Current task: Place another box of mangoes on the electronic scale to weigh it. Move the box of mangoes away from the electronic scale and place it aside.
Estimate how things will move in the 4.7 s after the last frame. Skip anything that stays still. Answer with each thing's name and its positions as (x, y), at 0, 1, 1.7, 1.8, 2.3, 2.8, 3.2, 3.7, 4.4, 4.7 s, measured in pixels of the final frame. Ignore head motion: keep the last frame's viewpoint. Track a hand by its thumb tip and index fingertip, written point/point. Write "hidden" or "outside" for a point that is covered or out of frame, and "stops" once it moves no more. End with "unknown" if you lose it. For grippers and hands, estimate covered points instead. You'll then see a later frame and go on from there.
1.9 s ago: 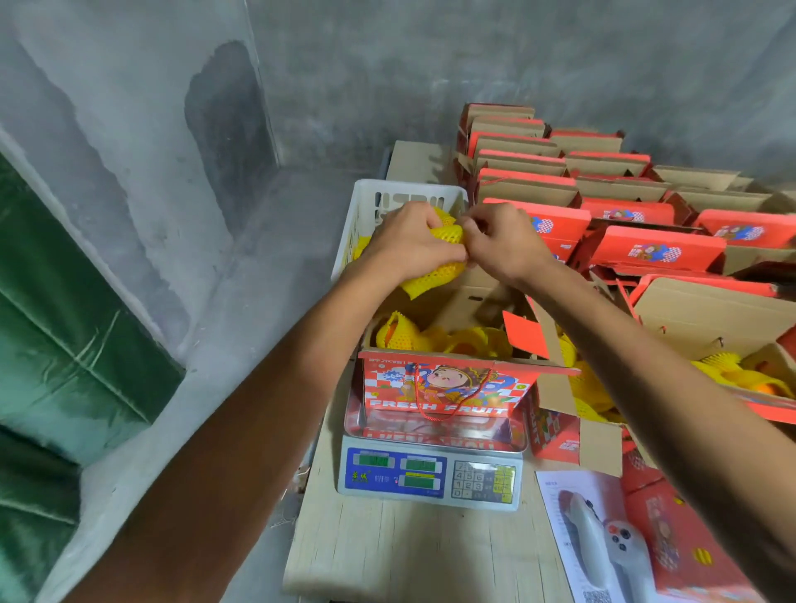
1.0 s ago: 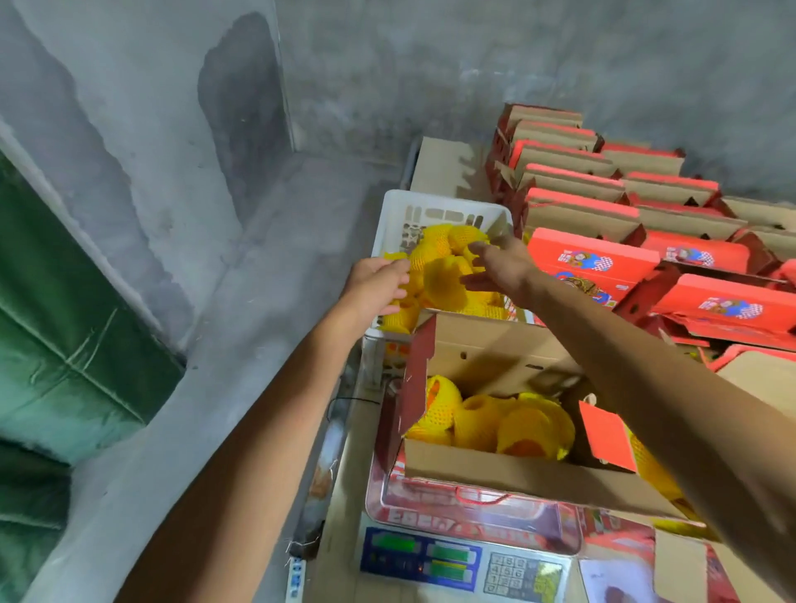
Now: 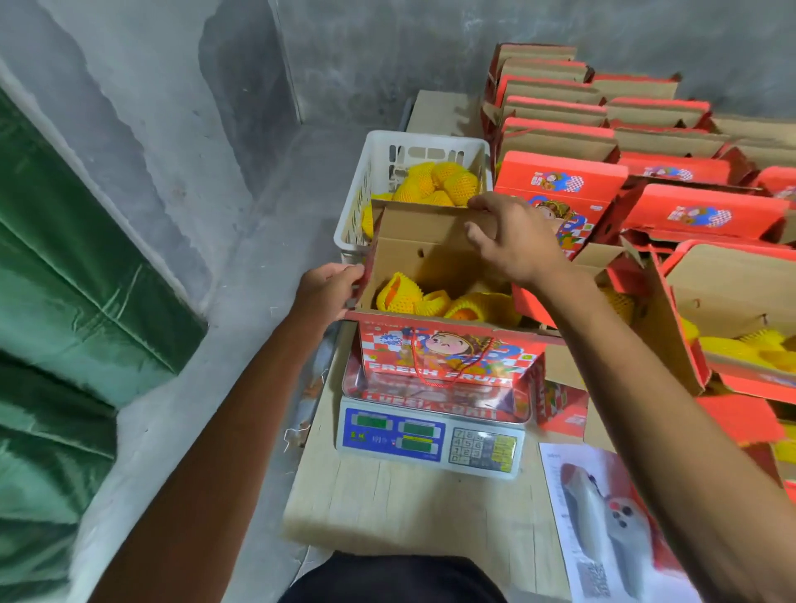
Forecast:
red cardboard mango box: (448, 311) (448, 307) (453, 302) (457, 287) (535, 136) (593, 142) (606, 174) (604, 179) (579, 205) (583, 212)
left hand: (361, 267)/(364, 278) (358, 269)/(370, 278) (365, 244)/(371, 266) (363, 219)/(366, 246) (431, 43)/(443, 84) (529, 66)/(539, 93) (559, 108)/(566, 126) (553, 111)/(558, 130) (524, 158)/(513, 191) (546, 164)/(509, 201)
right hand: (470, 228)/(470, 209) (556, 266)/(540, 290) (547, 262)/(541, 280) (560, 232)/(558, 253) (673, 49)/(660, 101) (697, 97)/(683, 136) (698, 140)/(680, 177) (685, 152)/(675, 181) (654, 172)/(666, 201) (612, 181)/(643, 210)

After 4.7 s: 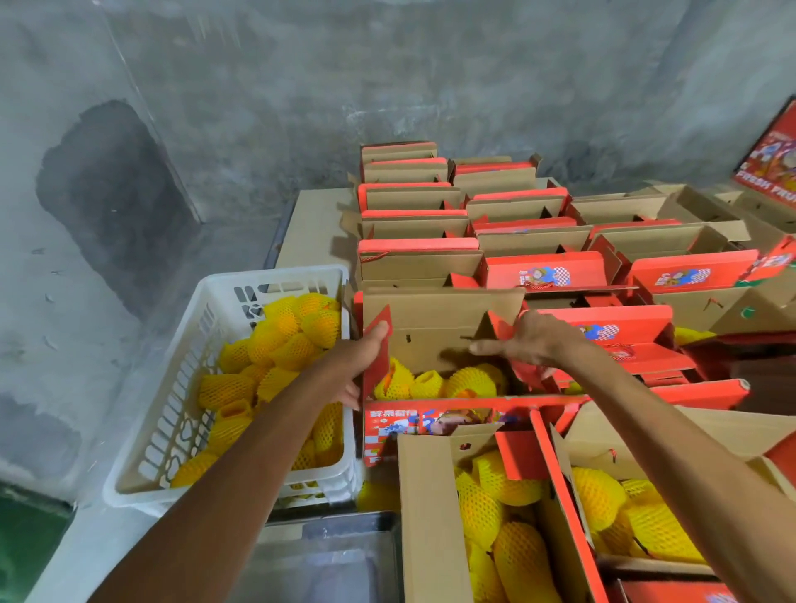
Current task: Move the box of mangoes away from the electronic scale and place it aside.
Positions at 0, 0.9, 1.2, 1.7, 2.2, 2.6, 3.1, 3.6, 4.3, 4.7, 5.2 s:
red cardboard mango box: (445, 375) (422, 397) (430, 391) stops
red cardboard mango box: (419, 267) (419, 267) (406, 285) (409, 276) (409, 294) (410, 292) (414, 278) (411, 285) (403, 309) stops
left hand: (388, 320)/(364, 357) (358, 392)/(342, 366) (352, 394)/(341, 377) (346, 312)/(353, 299) (392, 321)/(392, 308) (390, 316)/(400, 306) (381, 276)/(396, 278) (392, 297)/(403, 290) (390, 331)/(403, 330) stops
right hand: (465, 342)/(516, 357) (409, 312)/(414, 326) (403, 310)/(403, 303) (401, 288)/(403, 287) (419, 287)/(426, 271) (442, 265)/(437, 261) (443, 226)/(434, 221) (441, 236)/(428, 229) (389, 288)/(365, 276) (347, 269)/(355, 276) (384, 275)/(416, 285)

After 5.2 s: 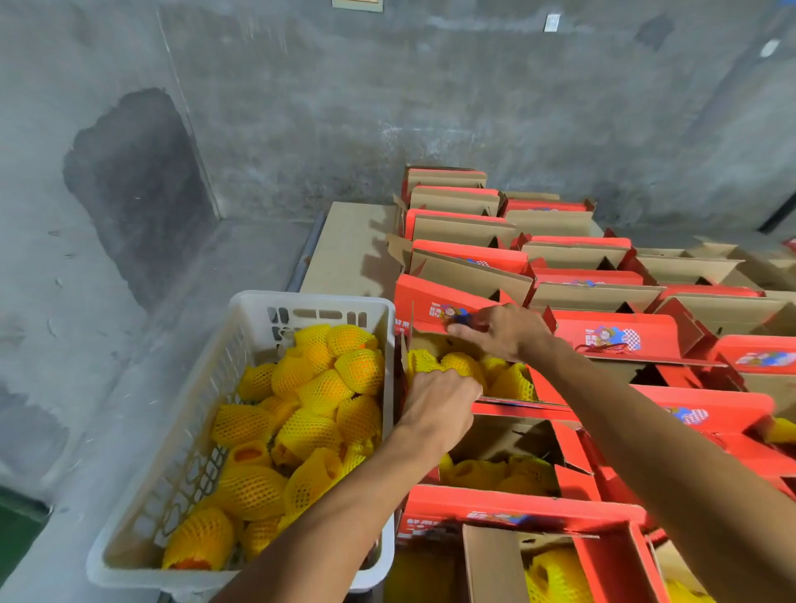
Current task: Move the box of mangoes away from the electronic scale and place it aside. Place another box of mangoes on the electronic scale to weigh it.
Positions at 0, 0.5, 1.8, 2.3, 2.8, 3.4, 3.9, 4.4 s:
red cardboard mango box: (479, 375) (481, 370) outside outside outside outside stops
right hand: (450, 324)/(477, 335) (504, 329)/(497, 324) (330, 454)/(265, 380) outside outside outside outside outside

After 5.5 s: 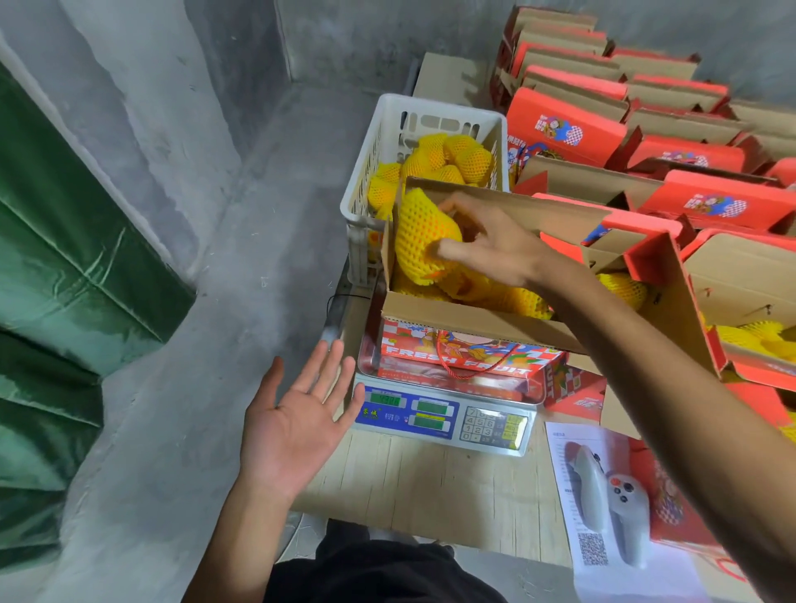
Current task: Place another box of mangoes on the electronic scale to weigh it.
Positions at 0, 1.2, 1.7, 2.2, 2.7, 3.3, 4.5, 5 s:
mango in yellow foam net: (425, 236) (294, 355) (303, 368) (316, 373) (296, 354) (297, 310) (314, 338) (307, 334)
mango in yellow foam net: (465, 282) (465, 282) (465, 282) (454, 271) (439, 239) (317, 356) (330, 383) (324, 383)
left hand: (286, 359)/(325, 347) (247, 330)/(295, 326) (266, 382)/(270, 364) (294, 355)/(326, 347) (282, 334)/(332, 345) (282, 310)/(346, 308) (299, 336)/(341, 335) (290, 336)/(333, 333)
right hand: (431, 247)/(432, 227) (355, 291)/(346, 301) (441, 264)/(438, 273) (438, 275)/(475, 263) (424, 250)/(453, 223) (325, 370)/(328, 287) (402, 271)/(430, 270) (392, 249)/(428, 257)

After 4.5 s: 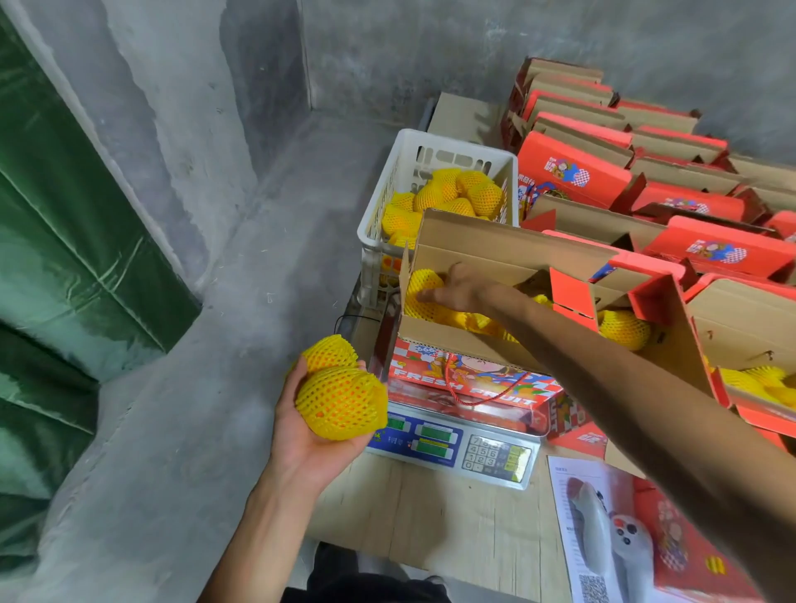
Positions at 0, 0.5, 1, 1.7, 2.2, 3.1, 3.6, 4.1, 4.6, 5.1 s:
mango in yellow foam net: (330, 356) (323, 352) (306, 335) (311, 299) (369, 186) (441, 224) hidden hidden hidden hidden
mango in yellow foam net: (342, 402) (334, 401) (319, 395) (317, 351) (370, 206) (436, 234) hidden hidden hidden hidden
mango in yellow foam net: (424, 293) (427, 279) (444, 276) (458, 230) (482, 155) (481, 242) (507, 190) (536, 268) (625, 316) (660, 352)
mango in yellow foam net: (530, 327) (530, 327) (530, 327) (530, 327) (530, 327) (530, 327) (530, 327) (530, 327) (505, 305) (481, 282)
left hand: (316, 353)/(354, 354) (308, 352)/(347, 352) (285, 342)/(343, 337) (295, 303)/(341, 302) (360, 175)/(388, 193) (459, 212)/(429, 210) (462, 178)/(463, 184) (503, 267)/(496, 242) (570, 349)/(554, 316) (495, 315)/(495, 264)
right hand: (415, 296)/(442, 297) (408, 275)/(442, 284) (449, 257)/(439, 280) (464, 212)/(451, 229) (480, 130)/(485, 167) (471, 243)/(484, 232) (511, 168)/(497, 190) (539, 253)/(525, 260) (640, 301)/(620, 314) (682, 341)/(657, 348)

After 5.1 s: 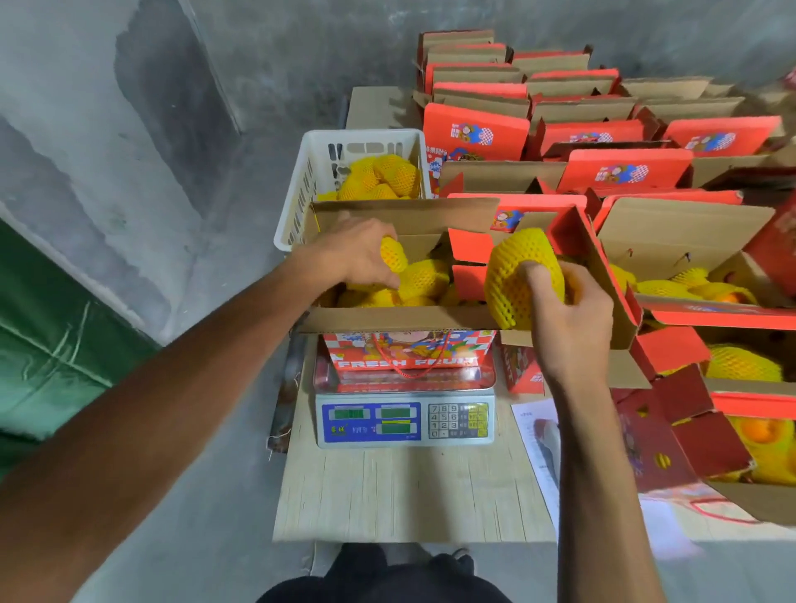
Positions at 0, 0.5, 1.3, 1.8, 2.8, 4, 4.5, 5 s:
mango in yellow foam net: (522, 279) (495, 274) (457, 253) (401, 271) (392, 275) (346, 285) stops
mango in yellow foam net: (383, 259) (377, 255) (371, 251) (351, 253) (350, 250) (321, 160) (331, 134) (367, 197)
left hand: (400, 285)/(394, 238) (392, 281)/(383, 231) (385, 278)/(372, 229) (367, 278)/(347, 231) (367, 271)/(343, 226) (340, 126)/(316, 137) (317, 99)/(331, 134) (338, 207)/(328, 202)
right hand: (535, 263)/(528, 276) (481, 266)/(504, 259) (434, 246)/(480, 222) (382, 284)/(414, 264) (379, 253)/(374, 270) (353, 104)/(346, 177) (314, 116)/(328, 130) (364, 204)/(377, 182)

